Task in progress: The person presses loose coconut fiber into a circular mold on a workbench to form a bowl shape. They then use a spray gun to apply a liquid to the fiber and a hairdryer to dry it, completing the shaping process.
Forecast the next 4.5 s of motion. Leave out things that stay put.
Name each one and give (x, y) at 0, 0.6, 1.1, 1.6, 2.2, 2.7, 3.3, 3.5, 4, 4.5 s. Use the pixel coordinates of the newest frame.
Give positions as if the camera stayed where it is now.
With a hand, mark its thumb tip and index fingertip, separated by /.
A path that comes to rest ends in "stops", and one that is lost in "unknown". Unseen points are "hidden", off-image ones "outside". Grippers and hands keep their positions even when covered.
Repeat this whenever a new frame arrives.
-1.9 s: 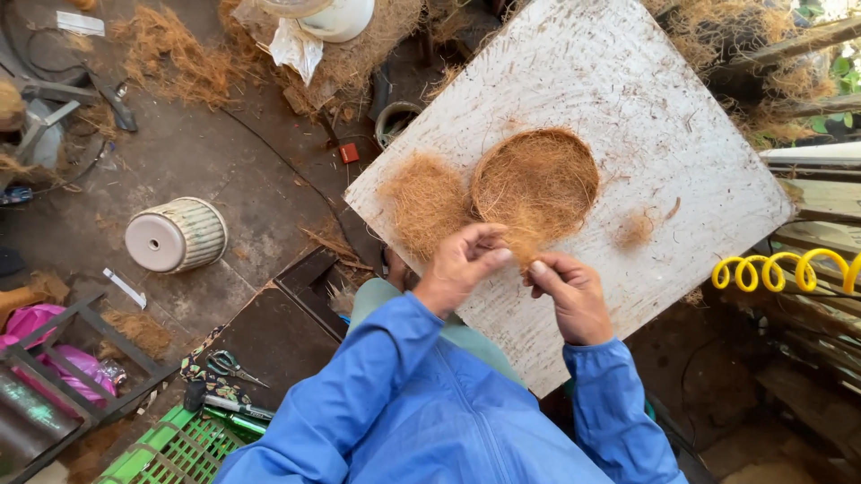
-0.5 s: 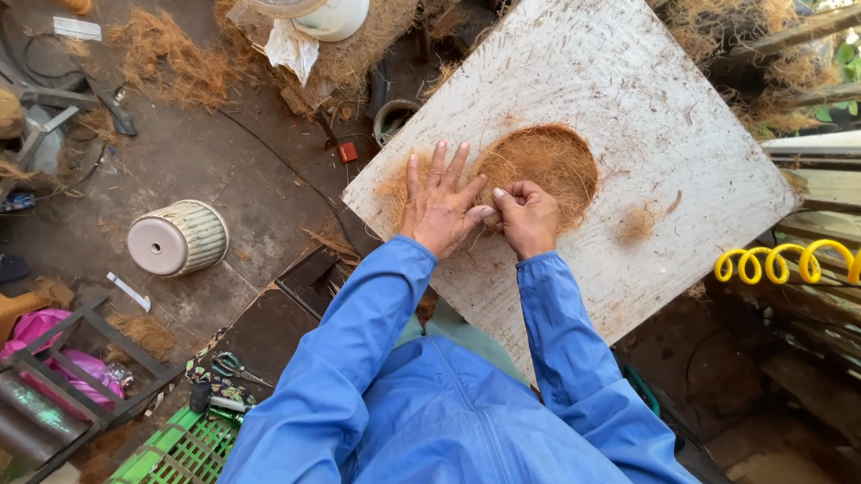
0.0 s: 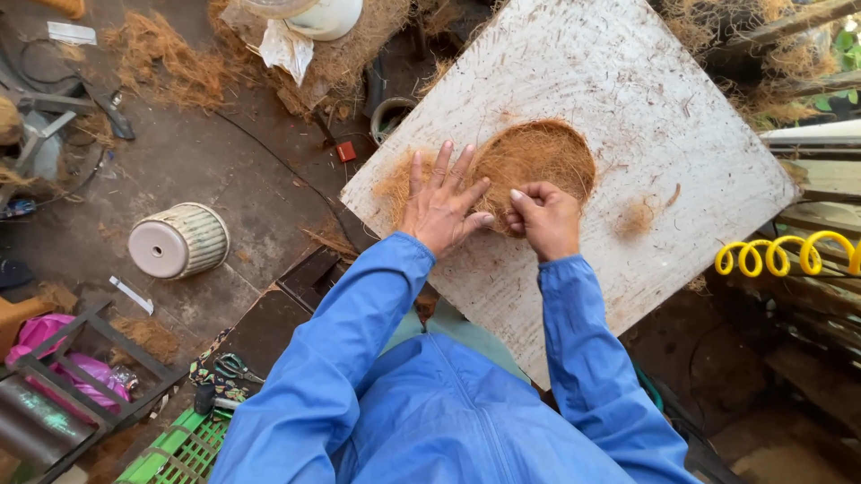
round mold lined with coconut fiber: (533, 173) (533, 173) (533, 173) (533, 173) (533, 173) (544, 189) (536, 190) stops
small pinch of coconut fiber: hidden hidden hidden hidden hidden hidden hidden (444, 250) (474, 278) (569, 282)
left hand: (497, 219)/(486, 183) (495, 215)/(482, 195) (492, 211)/(481, 204) (497, 243)/(513, 228) (499, 185)/(489, 159) (488, 184)/(479, 177) (426, 208)/(436, 182) (453, 216)/(461, 190) (449, 217)/(457, 184) (447, 207)/(453, 172)
right hand: (514, 195)/(515, 193) (622, 224)/(615, 223) (524, 221)/(529, 221) (534, 226)/(536, 211) (622, 207)/(613, 195) (653, 202)/(594, 176) (487, 274)/(491, 264) (449, 237)/(456, 235) (479, 275)/(481, 275) (578, 286)/(578, 278)

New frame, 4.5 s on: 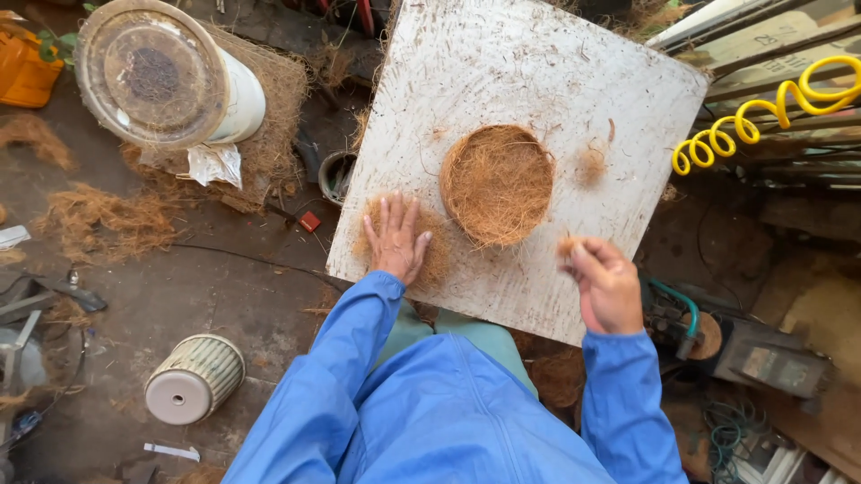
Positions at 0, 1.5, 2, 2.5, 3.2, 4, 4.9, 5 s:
left hand: (428, 232)/(418, 199) (461, 181)/(430, 141) (467, 197)/(471, 160) (453, 215)/(470, 196) (457, 222)/(467, 217) (491, 235)/(488, 237) (468, 211)/(423, 185) (462, 206)/(434, 182)
right hand: (576, 247)/(572, 240) (482, 197)/(480, 164) (503, 181)/(494, 152) (516, 235)/(516, 207) (517, 239)/(505, 218) (532, 238)/(520, 217) (590, 187)/(575, 173) (588, 179)/(560, 168)

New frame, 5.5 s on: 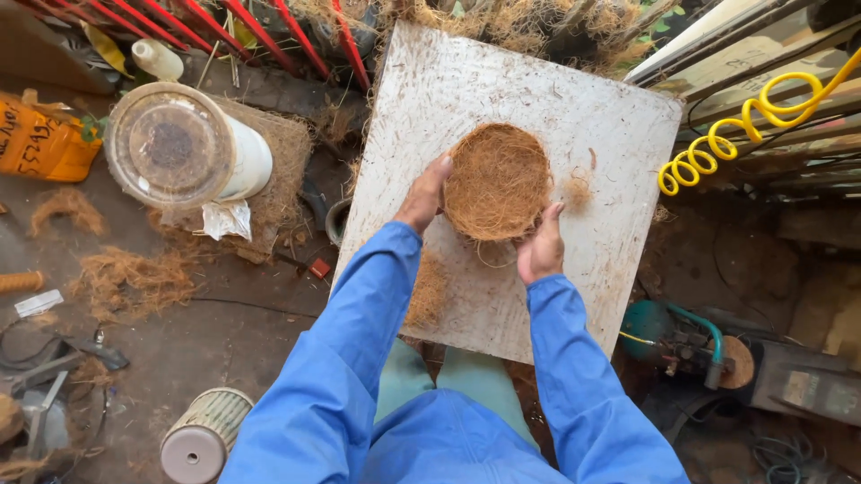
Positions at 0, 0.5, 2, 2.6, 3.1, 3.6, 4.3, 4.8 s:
left hand: (452, 162)/(450, 156) (530, 225)/(535, 185) (530, 236)/(532, 182) (529, 237)/(532, 182) (528, 239)/(532, 182) (528, 238)/(533, 182) (544, 214)/(547, 159) (572, 126)/(567, 102)
right hand: (566, 205)/(543, 190) (551, 204)/(550, 193) (549, 186)/(548, 184) (555, 182)/(554, 180) (554, 177)/(551, 176) (569, 171)/(565, 174) (759, 129)/(764, 121) outside

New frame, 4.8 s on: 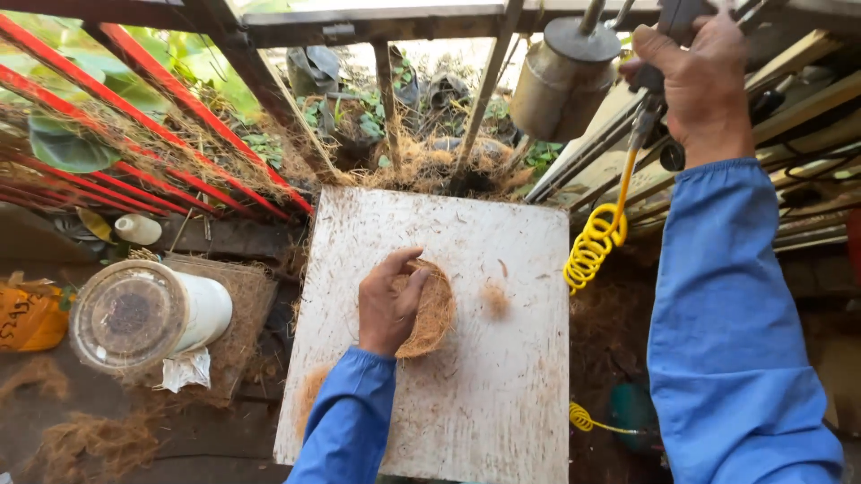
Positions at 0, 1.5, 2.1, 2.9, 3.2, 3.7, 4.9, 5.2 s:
metal spray gun with canister: (612, 65) (467, 432) (474, 430) (468, 401) (449, 402) (438, 386) (488, 383) (455, 395)
left hand: (426, 269)/(421, 251) (360, 346)/(368, 335) (362, 349)/(368, 335) (352, 344)/(355, 329) (340, 338)/(348, 323) (333, 339)/(348, 325) stops
right hand: (629, 33)/(645, 35) (451, 448)/(462, 431) (461, 443)/(473, 428) (448, 412)/(460, 397) (428, 417)/(440, 400) (416, 401)/(425, 388) (476, 383)/(495, 395) (436, 401)/(445, 391)

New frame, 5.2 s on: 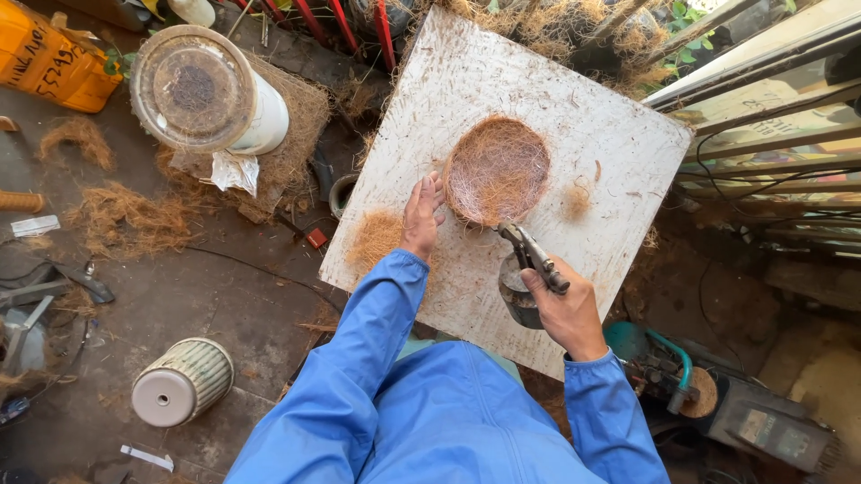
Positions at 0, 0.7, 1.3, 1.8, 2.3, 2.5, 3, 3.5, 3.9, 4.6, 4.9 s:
metal spray gun with canister: (529, 272) (523, 234) (542, 223) (569, 230) (530, 275) (526, 278) (551, 278) (517, 286) (502, 277) (529, 259) (550, 251)
left hand: (428, 177)/(436, 174) (423, 180)/(434, 176) (426, 180)/(436, 177) (425, 180)/(437, 177) (425, 179)/(438, 176) (423, 179)/(438, 177) (422, 184)/(436, 181) (422, 185)/(437, 183) (420, 188)/(436, 184) (408, 189)/(426, 185) (409, 189)/(429, 185)
right hand: (522, 269)/(527, 264) (516, 229)/(524, 230) (541, 216)/(550, 226) (571, 221)/(577, 232) (520, 268)/(531, 281) (517, 269)/(527, 281) (549, 274)/(559, 288) (511, 283)/(516, 278) (488, 272)/(496, 257) (527, 250)/(537, 265) (546, 238)/(556, 259)

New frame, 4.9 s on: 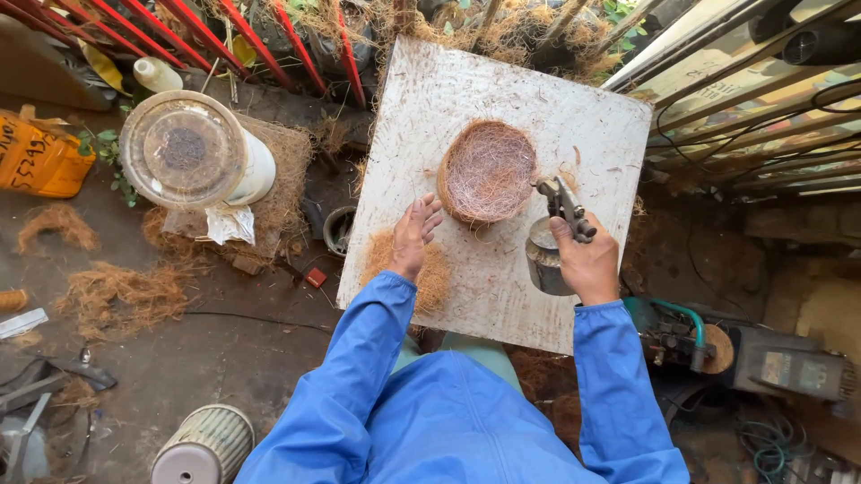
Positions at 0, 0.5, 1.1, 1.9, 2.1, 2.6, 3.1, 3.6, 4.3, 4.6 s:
round mold lined with coconut fiber: (487, 172) (487, 172) (493, 168) hidden hidden hidden hidden (574, 126) (500, 161) (510, 162)
metal spray gun with canister: (558, 231) (543, 255) (543, 192) (828, 44) outside outside outside outside outside outside
left hand: (417, 199)/(431, 194) (425, 196)/(437, 190) (441, 172)/(445, 168) outside outside outside outside outside (438, 160)/(437, 158) (451, 153)/(417, 136)
right hand: (552, 219)/(565, 237) (540, 245)/(552, 266) (540, 177)/(556, 192) outside outside outside outside outside (571, 170)/(533, 167) (694, 165)/(646, 156)

